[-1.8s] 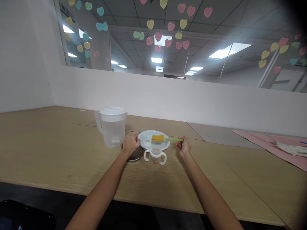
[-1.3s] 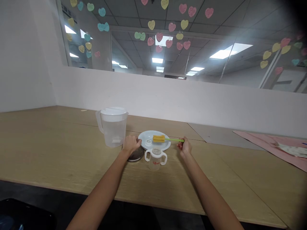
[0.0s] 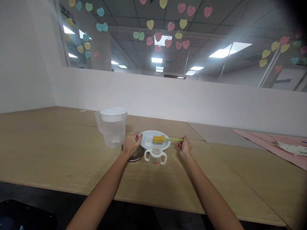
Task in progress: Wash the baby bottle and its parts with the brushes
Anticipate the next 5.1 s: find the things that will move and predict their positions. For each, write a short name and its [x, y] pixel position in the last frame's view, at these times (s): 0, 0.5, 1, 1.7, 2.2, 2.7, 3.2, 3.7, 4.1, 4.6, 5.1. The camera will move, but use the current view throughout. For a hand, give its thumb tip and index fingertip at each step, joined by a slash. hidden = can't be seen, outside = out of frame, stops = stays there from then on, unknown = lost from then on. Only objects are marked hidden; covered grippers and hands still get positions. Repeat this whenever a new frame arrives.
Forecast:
yellow sponge brush with green handle: [168, 139] [160, 140] [164, 142] [166, 137] [167, 136] [167, 138] [167, 138] [164, 136] [164, 137] [164, 137] [167, 136]
white bottle collar ring: [148, 142] [147, 141] [146, 141] [149, 135] [152, 135] [153, 137] [152, 136] [151, 135] [152, 135] [152, 136] [147, 137]
left hand: [141, 135]/[138, 140] [146, 140]/[146, 140] [149, 141]/[147, 141] [149, 139]/[148, 134] [150, 140]/[150, 132] [152, 141]/[152, 133] [151, 141]/[151, 133] [150, 140]/[150, 132] [150, 140]/[151, 132] [151, 141]/[151, 132] [147, 139]/[148, 133]
right hand: [184, 135]/[180, 138] [171, 135]/[168, 138] [178, 134]/[175, 138] [182, 134]/[180, 137] [181, 134]/[180, 137] [181, 135]/[180, 137] [180, 133]/[179, 137] [176, 133]/[175, 137] [175, 133]/[176, 140] [175, 133]/[177, 140] [178, 134]/[180, 140]

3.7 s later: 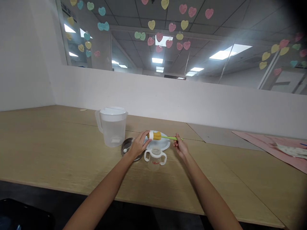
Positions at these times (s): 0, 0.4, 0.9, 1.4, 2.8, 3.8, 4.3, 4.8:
yellow sponge brush with green handle: [164, 137] [164, 137] [164, 137] [167, 136] [168, 137] [168, 136] [167, 137] [172, 133]
clear baby bottle with white handles: [155, 158] [155, 158] [155, 158] [155, 158] [155, 158] [160, 159] [163, 166] [142, 142]
white bottle collar ring: [151, 135] [152, 136] [152, 137] [147, 137] [135, 149] [134, 152] [134, 152] hidden
left hand: [150, 140]/[150, 132] [150, 140]/[151, 132] [151, 141]/[151, 133] [147, 139]/[148, 133] [137, 151]/[139, 141] [163, 161]/[164, 149] [167, 172]/[162, 151] [148, 145]/[143, 135]
right hand: [176, 133]/[175, 138] [175, 134]/[176, 140] [175, 134]/[177, 141] [178, 135]/[180, 140] stops

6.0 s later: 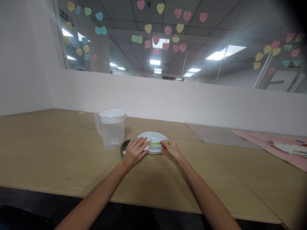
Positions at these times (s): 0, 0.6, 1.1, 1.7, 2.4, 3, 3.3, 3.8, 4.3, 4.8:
yellow sponge brush with green handle: [153, 144] [156, 140] [153, 143] [152, 142] [155, 140] [162, 138] [172, 135] [171, 143] [170, 146] [169, 150]
clear baby bottle with white handles: [141, 145] [139, 144] [139, 144] [139, 144] [139, 143] [137, 142] [134, 139] [142, 146] [156, 158] [154, 161]
left hand: [147, 149]/[149, 142] [146, 147]/[148, 140] [146, 147]/[148, 139] [145, 147]/[148, 139] [144, 146]/[148, 139] [141, 143]/[147, 138] [139, 143]/[145, 138] [147, 151]/[139, 139] [159, 163]/[156, 153] [129, 144]/[131, 142]
right hand: [162, 140]/[164, 148] [164, 138]/[165, 147] [162, 139]/[164, 148] [161, 139]/[162, 147] [164, 137]/[164, 145] [173, 134]/[175, 140] [183, 137]/[183, 140] [174, 143]/[173, 143] [172, 148]/[170, 148] [157, 136]/[156, 135]

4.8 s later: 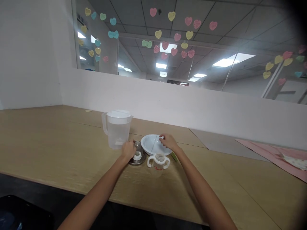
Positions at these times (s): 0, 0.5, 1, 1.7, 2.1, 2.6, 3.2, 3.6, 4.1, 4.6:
clear straw with disc and white weight: hidden hidden hidden [149, 132] [150, 133] [150, 134] [150, 138] stops
thin wire straw brush: [155, 143] [156, 143] [158, 136] [169, 104] [170, 97] [158, 108] [154, 115] [148, 126] [145, 127] [146, 122]
left hand: [133, 145]/[135, 143] [133, 151]/[136, 145] [131, 144]/[133, 137] [147, 135]/[148, 134] [149, 136]/[151, 136] [149, 138]/[151, 137] [151, 141]/[153, 141] stops
right hand: [161, 140]/[160, 138] [158, 143]/[156, 143] [160, 137]/[157, 136] [159, 123]/[159, 120] [160, 121]/[160, 119] [155, 125]/[155, 124] [157, 130]/[154, 130] [151, 136]/[149, 137] [150, 128]/[149, 136] [149, 128]/[150, 134]

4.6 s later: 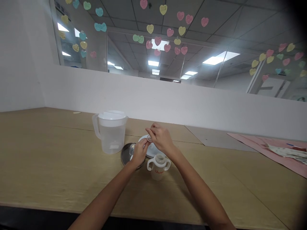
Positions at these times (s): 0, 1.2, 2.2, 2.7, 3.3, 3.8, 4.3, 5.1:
clear straw with disc and white weight: [149, 141] [148, 143] hidden hidden hidden [152, 141] [156, 141] [159, 150]
thin wire straw brush: [152, 128] [162, 137] hidden hidden hidden hidden hidden hidden
left hand: [149, 141]/[152, 144] [149, 144]/[149, 143] [134, 146]/[135, 140] [135, 146]/[136, 141] [135, 146]/[136, 142] [135, 146]/[136, 141] [135, 147]/[136, 141] [139, 144]/[141, 147]
right hand: [147, 128]/[148, 135] [167, 131]/[166, 133] [161, 149]/[155, 149] [159, 150]/[154, 146] [156, 152]/[151, 150] [152, 132]/[151, 133] [155, 140]/[151, 139] [160, 157]/[158, 150]

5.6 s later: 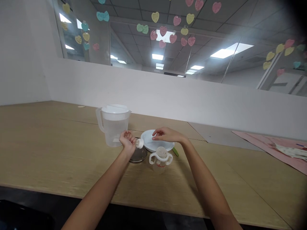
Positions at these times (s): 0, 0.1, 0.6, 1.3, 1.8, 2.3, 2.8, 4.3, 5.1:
white bottle collar ring: [140, 143] [139, 141] [143, 142] [147, 135] [148, 137] [148, 136] [145, 134] [148, 138] [146, 131]
clear silicone nipple: [136, 141] [135, 140] [138, 137] [146, 135] [147, 137] [147, 137] [145, 135] [148, 138] [147, 132]
left hand: [127, 131]/[129, 134] [123, 130]/[127, 133] [132, 130]/[136, 133] [146, 133]/[146, 132] [147, 135]/[146, 134] [147, 134]/[145, 133] [143, 133]/[144, 130] [148, 136]/[147, 136] [146, 132]/[146, 130]
right hand: [153, 140]/[153, 138] [151, 140]/[150, 138] [144, 142]/[145, 139] [147, 134]/[146, 132] [147, 135]/[145, 134] [147, 133]/[144, 132] [146, 133]/[144, 129] [148, 136]/[146, 134] [149, 130]/[147, 127]

